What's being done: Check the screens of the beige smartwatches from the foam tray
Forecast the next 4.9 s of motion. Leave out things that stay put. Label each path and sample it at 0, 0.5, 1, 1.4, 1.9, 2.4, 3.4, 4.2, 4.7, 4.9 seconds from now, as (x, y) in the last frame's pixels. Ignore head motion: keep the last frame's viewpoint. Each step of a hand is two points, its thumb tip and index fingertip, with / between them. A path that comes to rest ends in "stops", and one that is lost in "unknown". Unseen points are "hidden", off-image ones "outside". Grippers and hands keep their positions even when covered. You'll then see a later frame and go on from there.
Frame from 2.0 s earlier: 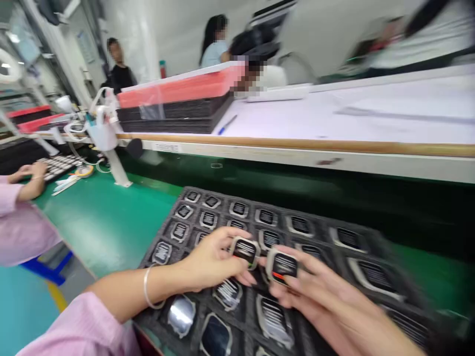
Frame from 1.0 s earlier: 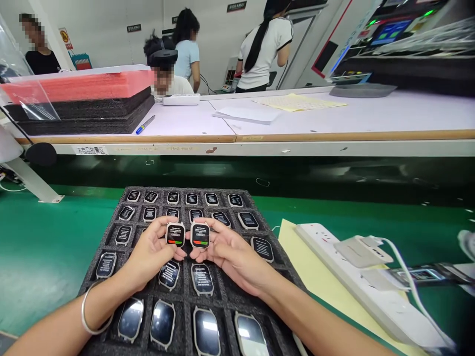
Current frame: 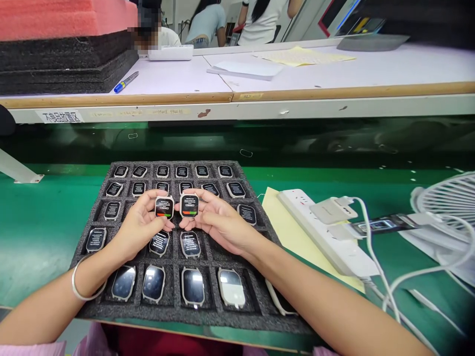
beige smartwatch: (164, 207) (164, 208) (168, 209) (170, 213) (168, 209) (166, 205) hidden hidden hidden (158, 55)
beige smartwatch: (189, 206) (188, 206) (192, 204) (193, 207) (191, 205) (192, 204) hidden hidden hidden (222, 46)
left hand: (175, 217)/(167, 195) (177, 216)/(168, 196) (170, 213)/(171, 196) (172, 208)/(172, 199) stops
right hand: (195, 219)/(185, 194) (192, 216)/(183, 194) (193, 213)/(186, 194) (189, 209)/(185, 197) (195, 215)/(184, 194) (198, 194)/(185, 191) unknown

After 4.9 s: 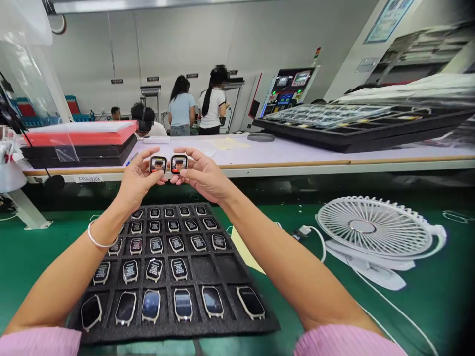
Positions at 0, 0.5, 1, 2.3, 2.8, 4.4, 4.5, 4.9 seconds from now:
beige smartwatch: (158, 164) (158, 235) (161, 235) (161, 237) (159, 238) (212, 272) stops
beige smartwatch: (179, 163) (175, 235) (177, 236) (180, 240) (180, 238) (232, 264) stops
beige smartwatch: (91, 311) hidden hidden hidden hidden (100, 286) (100, 290) (92, 300)
left hand: (170, 175)/(160, 151) (166, 239)/(163, 224) (166, 239)/(164, 226) (162, 235)/(162, 227) (168, 242)/(164, 230) (103, 303)/(98, 300) (102, 309)/(100, 300) (94, 313)/(89, 323)
right hand: (182, 175)/(175, 153) (176, 240)/(170, 226) (177, 239)/(172, 227) (180, 240)/(175, 230) (182, 238)/(176, 229) (154, 349)/(149, 315) (142, 349)/(141, 314) (128, 340)/(132, 315)

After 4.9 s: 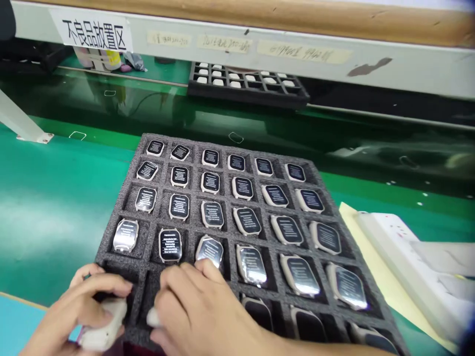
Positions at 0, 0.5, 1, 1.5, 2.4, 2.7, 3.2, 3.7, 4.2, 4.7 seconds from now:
beige smartwatch: (102, 324) (168, 272) (247, 210) (244, 222) (242, 225) stops
beige smartwatch: (156, 316) outside hidden hidden hidden hidden hidden hidden hidden hidden
right hand: (156, 315)/(168, 311) (197, 324)/(194, 283) (370, 272)/(305, 206) (383, 275)/(307, 216) (374, 291)/(298, 221) (369, 287)/(294, 223) (359, 282)/(281, 218) (355, 279)/(290, 218) (368, 289)/(299, 222) (367, 289)/(298, 222)

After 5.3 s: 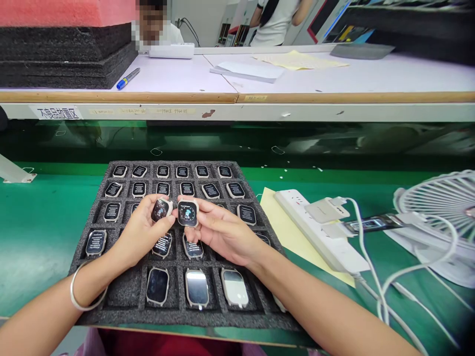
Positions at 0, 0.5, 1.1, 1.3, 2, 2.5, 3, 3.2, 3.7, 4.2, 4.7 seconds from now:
beige smartwatch: (161, 210) (164, 204) (171, 214) (172, 214) (172, 214) (173, 220) (173, 218) (172, 218) (174, 218) (172, 216) (203, 318)
left hand: (176, 214)/(170, 199) (172, 202)/(166, 191) (178, 216)/(174, 202) (178, 216)/(174, 202) (178, 221)/(175, 205) (173, 217)/(176, 208) (173, 215)/(175, 206) (176, 217)/(176, 207) (177, 221)/(177, 207) (178, 217)/(176, 206) outside/(221, 244)
right hand: (195, 214)/(179, 200) (198, 204)/(185, 194) (193, 215)/(185, 201) (193, 215)/(186, 201) (191, 222)/(186, 202) (192, 216)/(187, 204) (193, 220)/(187, 204) (194, 218)/(187, 205) (194, 222)/(188, 206) (193, 220)/(185, 203) (190, 226)/(183, 195)

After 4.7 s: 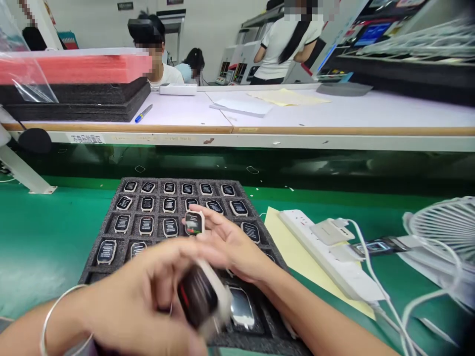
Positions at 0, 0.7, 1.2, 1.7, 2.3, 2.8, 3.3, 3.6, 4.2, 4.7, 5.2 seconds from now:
beige smartwatch: (203, 299) (164, 211) (167, 223) (167, 219) (172, 221) (174, 221) (173, 220) (173, 221) (172, 223) (177, 227) (177, 228)
left hand: (225, 328)/(218, 246) (184, 228)/(178, 191) (178, 233)/(172, 215) (180, 230)/(170, 205) (181, 233)/(175, 211) (180, 231)/(177, 208) (181, 230)/(176, 208) (181, 230)/(177, 208) (183, 233)/(177, 212) (179, 230)/(182, 213) (177, 232)/(181, 213)
right hand: (195, 236)/(189, 209) (204, 232)/(194, 200) (197, 229)/(189, 212) (198, 234)/(190, 213) (200, 237)/(190, 212) (201, 237)/(189, 211) (202, 235)/(191, 209) (201, 234)/(191, 209) (195, 232)/(189, 210) (197, 231)/(193, 214) (198, 235)/(193, 214)

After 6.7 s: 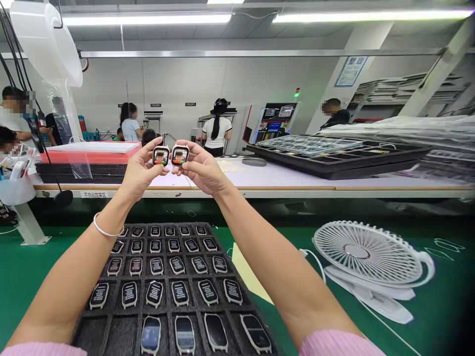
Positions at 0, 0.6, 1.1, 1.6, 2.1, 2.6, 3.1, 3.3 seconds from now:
beige smartwatch: (160, 156) (161, 230) (160, 249) (163, 251) (159, 252) (162, 254) (163, 257) (162, 261)
beige smartwatch: (180, 155) (177, 229) (176, 249) (177, 250) (176, 251) (178, 254) (179, 256) (178, 259)
left hand: (168, 169)/(163, 139) (168, 238)/(166, 216) (168, 251)/(166, 236) (167, 254)/(167, 240) (164, 257)/(163, 240) (166, 259)/(164, 242) (163, 255)/(164, 245) (169, 261)/(168, 250)
right hand: (183, 167)/(178, 144) (180, 239)/(175, 219) (177, 250)/(172, 239) (176, 255)/(174, 243) (179, 259)/(173, 243) (181, 260)/(174, 246) (178, 258)/(175, 248) (176, 255)/(173, 252)

